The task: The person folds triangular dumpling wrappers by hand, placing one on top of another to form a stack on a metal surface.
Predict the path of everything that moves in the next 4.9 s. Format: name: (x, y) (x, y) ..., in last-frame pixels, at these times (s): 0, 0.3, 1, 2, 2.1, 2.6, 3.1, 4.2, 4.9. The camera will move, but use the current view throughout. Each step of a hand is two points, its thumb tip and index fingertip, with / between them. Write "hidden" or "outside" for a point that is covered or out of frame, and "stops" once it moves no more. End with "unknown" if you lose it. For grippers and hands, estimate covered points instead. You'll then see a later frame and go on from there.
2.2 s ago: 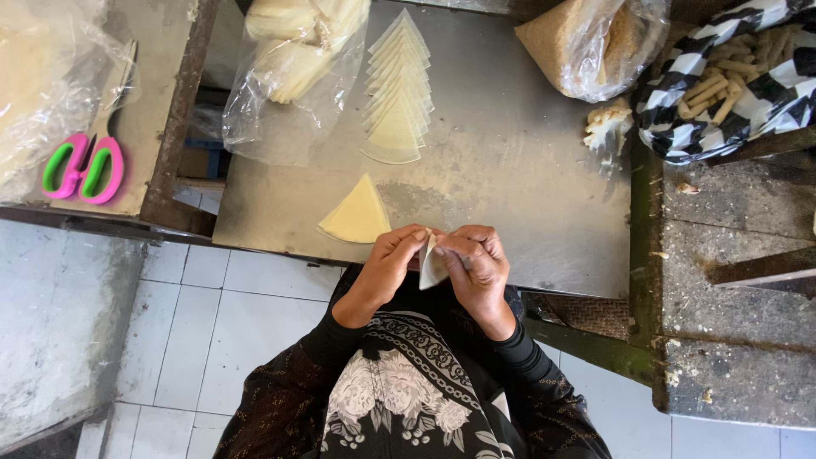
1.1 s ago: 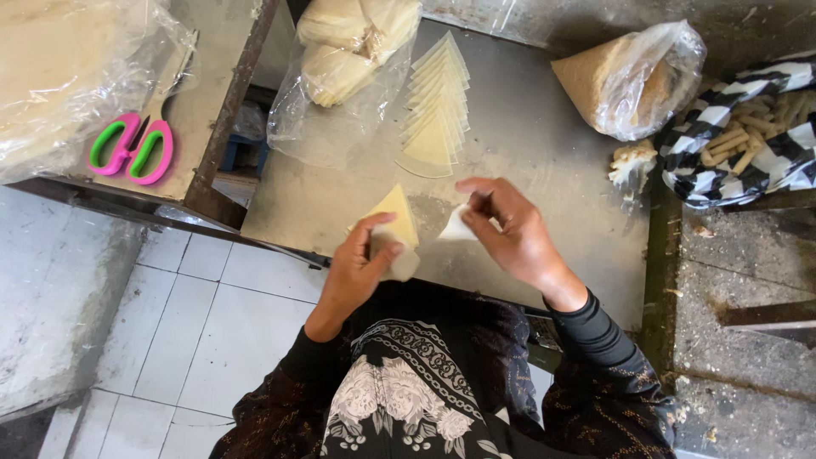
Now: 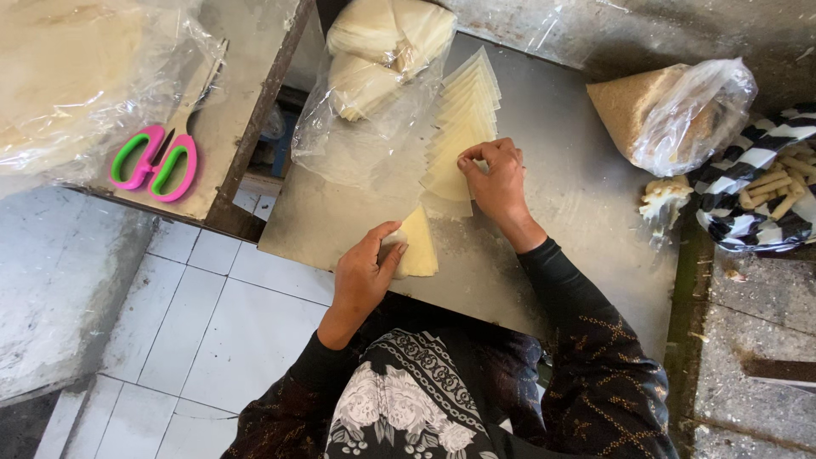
thin triangular dumpling wrapper: (393, 242) (395, 240) (430, 241) (461, 203) (460, 204) (458, 201) (455, 199) (452, 213) (452, 213)
small stack of triangular dumpling wrappers: (417, 249) (417, 249) (417, 249) (417, 249) (417, 249) (417, 249) (417, 249) (400, 243) (419, 273)
left hand: (403, 245)/(395, 223) (403, 247)/(396, 225) (418, 230)/(417, 220) (447, 184)/(443, 161) (447, 186)/(443, 164) (444, 183)/(439, 163) (442, 179)/(435, 160) (393, 252)/(381, 241) (419, 276)/(418, 257)
right hand: (463, 164)/(463, 159) (462, 164)/(465, 158) (473, 191)/(465, 167) (465, 193)/(473, 182) (464, 193)/(472, 181) (462, 191)/(472, 178) (459, 193)/(470, 179) (423, 237)/(420, 222) (425, 286)/(428, 268)

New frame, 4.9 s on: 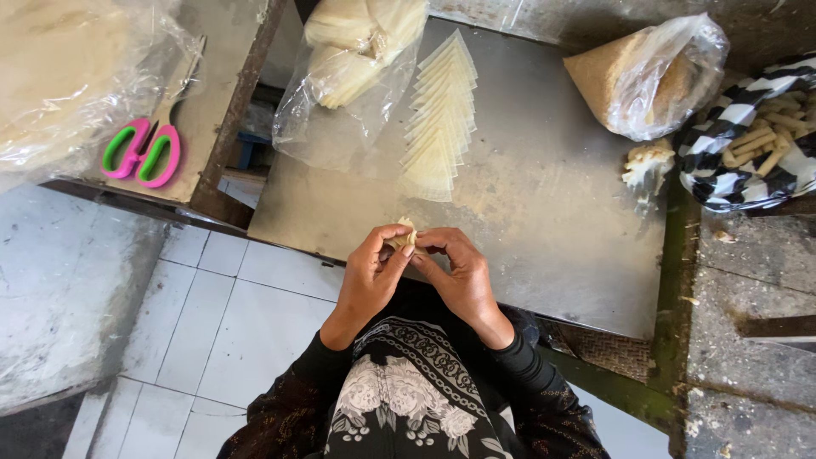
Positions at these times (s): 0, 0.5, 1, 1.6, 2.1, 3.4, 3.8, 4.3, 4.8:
small stack of triangular dumpling wrappers: (403, 237) (414, 245) (415, 248) (412, 251) (411, 245) (416, 244) (415, 241) (419, 248) (416, 256)
left hand: (409, 248)/(408, 231) (417, 251)/(414, 233) (418, 250)/(415, 235) (418, 251)/(411, 236) (411, 252)/(402, 233) (413, 259)/(401, 246) (413, 259)/(404, 248) (417, 262)/(406, 252) (410, 259)/(397, 247)
right hand: (416, 258)/(418, 240) (435, 251)/(431, 244) (435, 254)/(431, 244) (426, 264)/(426, 250) (431, 255)/(428, 251) (431, 258)/(430, 256) (427, 263)/(431, 254) (433, 265)/(433, 265) (457, 242)/(449, 241)

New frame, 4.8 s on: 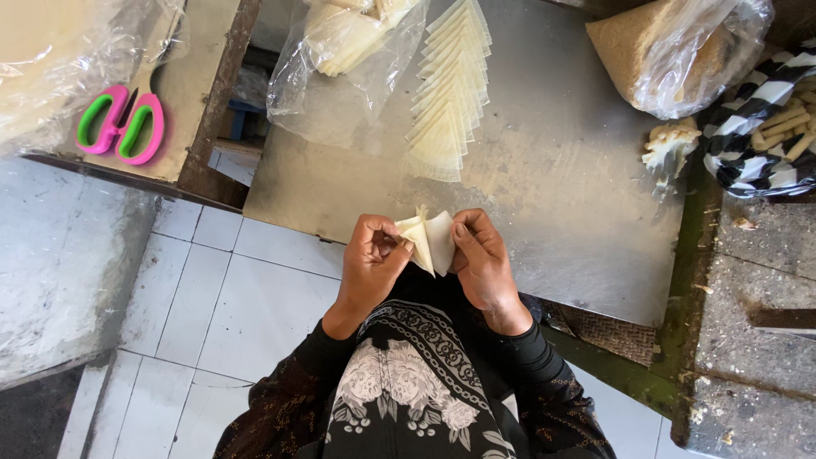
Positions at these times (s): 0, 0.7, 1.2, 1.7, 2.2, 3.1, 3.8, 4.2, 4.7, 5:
small stack of triangular dumpling wrappers: (416, 241) (391, 228) (388, 224) (391, 222) (397, 223) (395, 228) (394, 226) (393, 226) (398, 225) (397, 214)
thin triangular dumpling wrapper: (441, 241) (490, 109) (437, 144) (436, 146) (437, 151) (430, 171) hidden hidden hidden hidden
thin triangular dumpling wrapper: hidden hidden hidden hidden hidden (490, 118) (433, 157) (430, 159) (433, 158) (425, 178)
left hand: (409, 243)/(395, 231) (380, 228)/(363, 220) (376, 226)/(362, 218) (379, 225)/(366, 218) (382, 224)/(370, 217) (383, 226)/(371, 217) (381, 225)/(368, 215) (381, 225)/(370, 216) (382, 220)/(374, 213) (379, 214)/(384, 204)
right hand: (458, 226)/(450, 225) (488, 129)/(492, 119) (439, 174)/(433, 161) (430, 183)/(422, 164) (415, 181)/(420, 161) (479, 138)/(479, 140) (433, 194)/(425, 175) (428, 197)/(420, 179) (413, 184)/(415, 168) (402, 240)/(405, 206)

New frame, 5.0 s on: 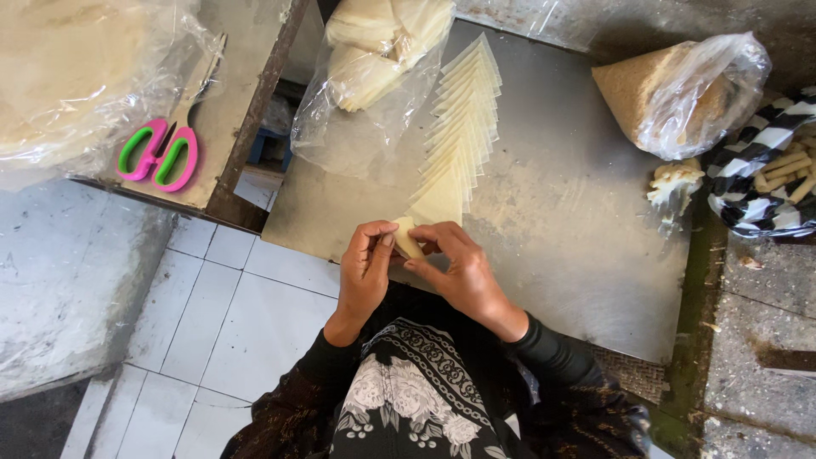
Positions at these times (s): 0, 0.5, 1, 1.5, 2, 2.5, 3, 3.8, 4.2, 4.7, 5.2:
small stack of triangular dumpling wrappers: (405, 238) (408, 240) (409, 251) (399, 251) (399, 250) (399, 252) (399, 251) (414, 250) (413, 255) (399, 255) (389, 255)
thin triangular dumpling wrapper: hidden hidden (449, 234) (433, 201) (433, 198) (432, 201) (429, 201) (430, 212) (430, 212) hidden hidden
thin triangular dumpling wrapper: hidden hidden hidden hidden hidden hidden hidden hidden (434, 265) (446, 221) (435, 211)
left hand: (388, 238)/(394, 228) (406, 249)/(405, 232) (402, 254)/(393, 238) (391, 252)/(381, 238) (390, 252)/(381, 239) (390, 253)/(381, 240) (389, 253)/(380, 241) (403, 252)/(405, 243) (399, 254)/(401, 250) (381, 256)/(381, 253) (374, 255)/(374, 253)
right hand: (410, 264)/(413, 232) (424, 259)/(427, 246) (467, 216)/(463, 213) (448, 215)/(440, 198) (430, 236)/(422, 214) (426, 237)/(419, 216) (423, 238)/(418, 220) (426, 261)/(426, 249) (443, 245)/(435, 244) (475, 216)/(477, 208) (434, 238)/(428, 219)

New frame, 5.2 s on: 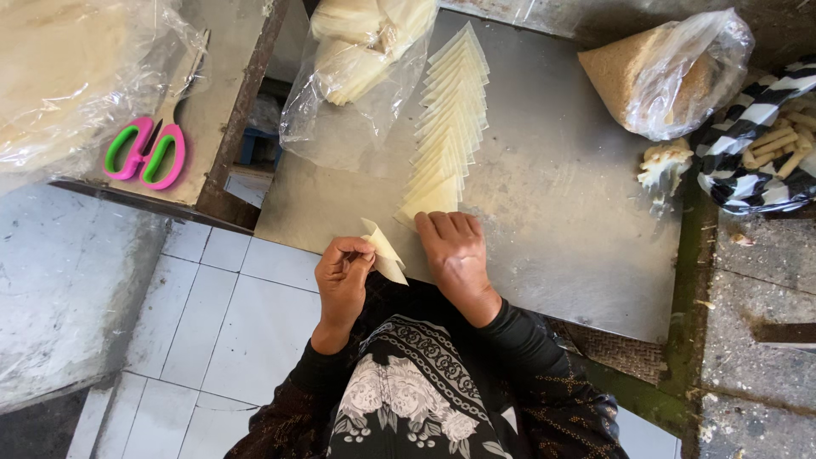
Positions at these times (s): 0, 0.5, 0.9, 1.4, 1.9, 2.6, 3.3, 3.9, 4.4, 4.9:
small stack of triangular dumpling wrappers: (384, 252) (385, 255) (389, 253) (404, 254) (409, 260) (410, 263) (415, 255) (417, 276) (422, 280) (413, 273)
left hand: (368, 253)/(368, 251) (369, 254)/(368, 251) (373, 252)/(373, 250) (395, 255)/(388, 241) (407, 257)/(395, 241) (404, 259)/(394, 249) (413, 262)/(404, 251) (412, 265)/(394, 248) (411, 268)/(395, 253) (397, 264)/(381, 254)
right hand: (428, 235)/(421, 216) (414, 248)/(406, 223) (415, 232)/(415, 218) (415, 257)/(411, 247) (420, 257)/(420, 250) (421, 261)/(421, 253) (425, 262)/(426, 257) (432, 261)/(429, 261) (438, 255)/(436, 255) (462, 240)/(458, 234)

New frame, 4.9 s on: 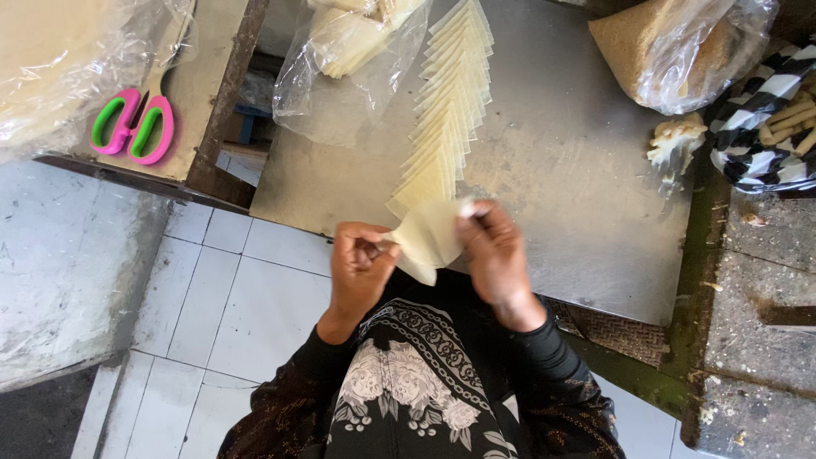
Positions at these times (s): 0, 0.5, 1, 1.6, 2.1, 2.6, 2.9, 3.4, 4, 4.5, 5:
small stack of triangular dumpling wrappers: (412, 255) (383, 241) (379, 244) (380, 247) (398, 255) (387, 266) (378, 254) (375, 256) (375, 253) (403, 240) (433, 242)
thin triangular dumpling wrapper: (439, 229) (416, 200) (419, 199) (416, 201) (416, 209) (416, 209) hidden hidden hidden hidden hidden
thin triangular dumpling wrapper: hidden hidden hidden hidden hidden (471, 218) (415, 206) stops
left hand: (396, 245)/(378, 235) (363, 238)/(344, 232) (356, 238)/(339, 232) (358, 239)/(343, 235) (396, 261)/(388, 250) (382, 257)/(367, 241) (372, 251)/(354, 235) (368, 249)/(352, 235) (361, 246)/(350, 231) (388, 244)/(364, 223) (419, 264)/(409, 255)
right hand: (462, 221)/(459, 214) (426, 213)/(423, 199) (413, 226)/(407, 205) (403, 225)/(405, 209) (404, 274)/(407, 252) (475, 213)/(475, 207) (424, 228)/(418, 207) (414, 242)/(406, 217) (406, 226)/(412, 210) (426, 236)/(425, 227) (445, 231)/(439, 226)

